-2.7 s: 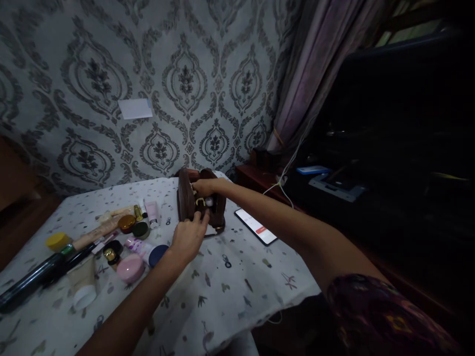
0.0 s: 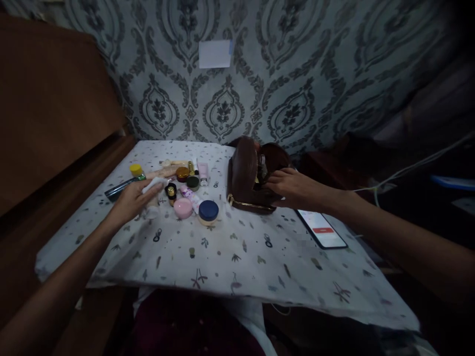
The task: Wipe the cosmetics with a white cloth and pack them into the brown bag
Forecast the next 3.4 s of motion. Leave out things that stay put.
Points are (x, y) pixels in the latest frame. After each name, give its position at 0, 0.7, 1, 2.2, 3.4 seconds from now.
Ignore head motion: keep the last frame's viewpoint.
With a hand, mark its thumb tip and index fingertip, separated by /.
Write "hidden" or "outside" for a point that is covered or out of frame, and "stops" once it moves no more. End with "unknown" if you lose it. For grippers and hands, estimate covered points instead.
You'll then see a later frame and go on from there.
white cloth: (154, 185) (102, 192) (112, 186) hidden (236, 216)
left hand: (163, 185)/(156, 196) (102, 182)/(109, 181) (110, 178)/(117, 170) (143, 168)/(135, 165) (228, 231)/(240, 225)
right hand: (272, 200)/(267, 193) (267, 197)/(262, 191) (263, 196)/(258, 189) (272, 197)/(267, 192) (266, 185)/(272, 188)

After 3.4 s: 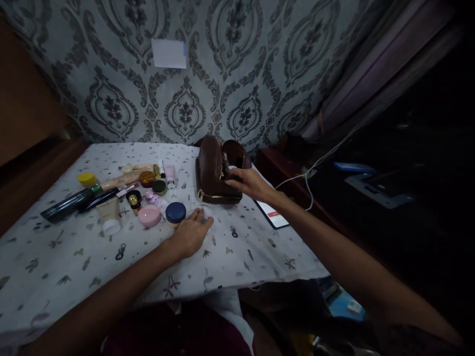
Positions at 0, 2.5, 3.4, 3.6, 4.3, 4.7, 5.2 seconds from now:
brown leather bag: (221, 173) (240, 196) (242, 190) (239, 191) (238, 194) (237, 195) (234, 197)
white cloth: (205, 214) (202, 156) (221, 212) (221, 214) (216, 214) (213, 214) (213, 218)
left hand: (198, 229)/(209, 222) (201, 162)/(200, 159) (230, 232)/(244, 226) (229, 238)/(244, 231) (226, 237)/(241, 230) (216, 236)/(234, 228) (223, 238)/(237, 226)
right hand: (227, 181)/(232, 183) (253, 230)/(255, 240) (263, 221)/(249, 217) (256, 209)/(253, 213) (259, 220)/(265, 225) (260, 215)/(263, 222) (259, 215)/(260, 222)

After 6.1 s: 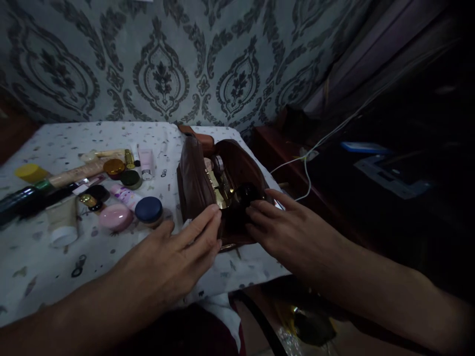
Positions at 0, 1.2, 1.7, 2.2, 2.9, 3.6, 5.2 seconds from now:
brown leather bag: (220, 190) hidden hidden hidden (216, 199) stops
white cloth: (187, 225) hidden hidden hidden (63, 304) (88, 275) (65, 281)
round pink jar: (116, 218) (116, 218) (116, 218) (113, 219) (109, 246) (102, 249) (65, 254)
left hand: (193, 265)/(219, 242) (110, 297)/(130, 287) (109, 230)/(110, 206) (114, 231)/(109, 211) (89, 270)/(110, 226) (93, 256)/(108, 238) (50, 249)/(92, 249)

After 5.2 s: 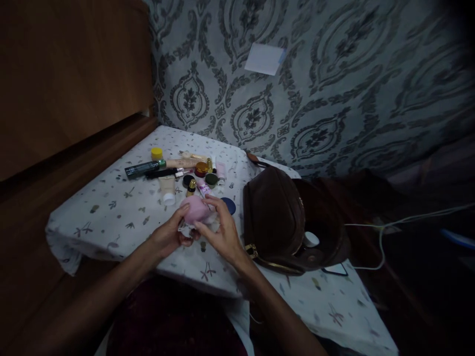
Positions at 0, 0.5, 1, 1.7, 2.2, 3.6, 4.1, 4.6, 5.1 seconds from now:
white cloth: (187, 226) (185, 229) (182, 231) (183, 220) (186, 200) (231, 215) (214, 204) (208, 209) (202, 213)
round pink jar: (197, 210) (203, 210) (198, 227) (198, 220) (196, 221) (193, 208) stops
cream jar with blue lid: (228, 207) (228, 207) (228, 207) (228, 207) (228, 207) (223, 206) (221, 220) (225, 217) (227, 218)
right hand: (193, 222)/(200, 202) (199, 219)/(206, 200) (205, 226)/(198, 217) (192, 232)/(195, 214) (193, 226)/(199, 211) (216, 215)/(225, 201) (204, 224)/(218, 209) (210, 220)/(229, 204) (216, 222)/(231, 204)

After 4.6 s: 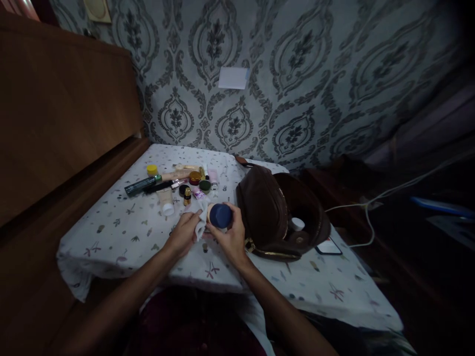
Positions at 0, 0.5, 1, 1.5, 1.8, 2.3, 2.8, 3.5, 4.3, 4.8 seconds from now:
white cloth: (202, 211) (198, 216) (198, 223) (200, 216) (199, 222) (237, 239) (294, 264) (298, 247) (302, 228) (280, 187)
cream jar with blue lid: (220, 217) (222, 218) (213, 225) (208, 228) (215, 227) (298, 208) (332, 201) (307, 205) hidden hidden
right hand: (206, 221)/(222, 205) (212, 222)/(222, 204) (202, 234)/(210, 207) (207, 240)/(206, 218) (213, 242)/(214, 214) (282, 220)/(302, 196) (318, 207)/(325, 187) (291, 220)/(286, 197) (299, 237)/(290, 231) (302, 228)/(300, 231)

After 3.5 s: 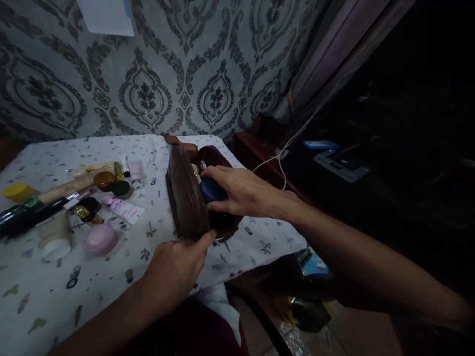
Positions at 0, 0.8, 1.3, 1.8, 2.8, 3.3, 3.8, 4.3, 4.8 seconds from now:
brown leather bag: (200, 194) (201, 191) (205, 197) (202, 197) (207, 199) stops
white cloth: (216, 237) (214, 216) (194, 168) hidden hidden hidden (207, 215) (213, 205) (206, 208)
cream jar with blue lid: (211, 189) hidden hidden (212, 211) (216, 215) (218, 215) (218, 224) (218, 224) hidden
left hand: (198, 251)/(214, 234) (212, 217)/(215, 212) (210, 209)/(204, 204) (197, 218)/(193, 217) (205, 220)/(199, 225) (210, 217)/(196, 222) (221, 209)/(217, 207) (225, 189)/(225, 196) (205, 219)/(207, 207)
right hand: (208, 206)/(200, 179) (222, 218)/(214, 213) (224, 206)/(224, 209) (223, 206)/(223, 206) (228, 210)/(228, 196) unknown

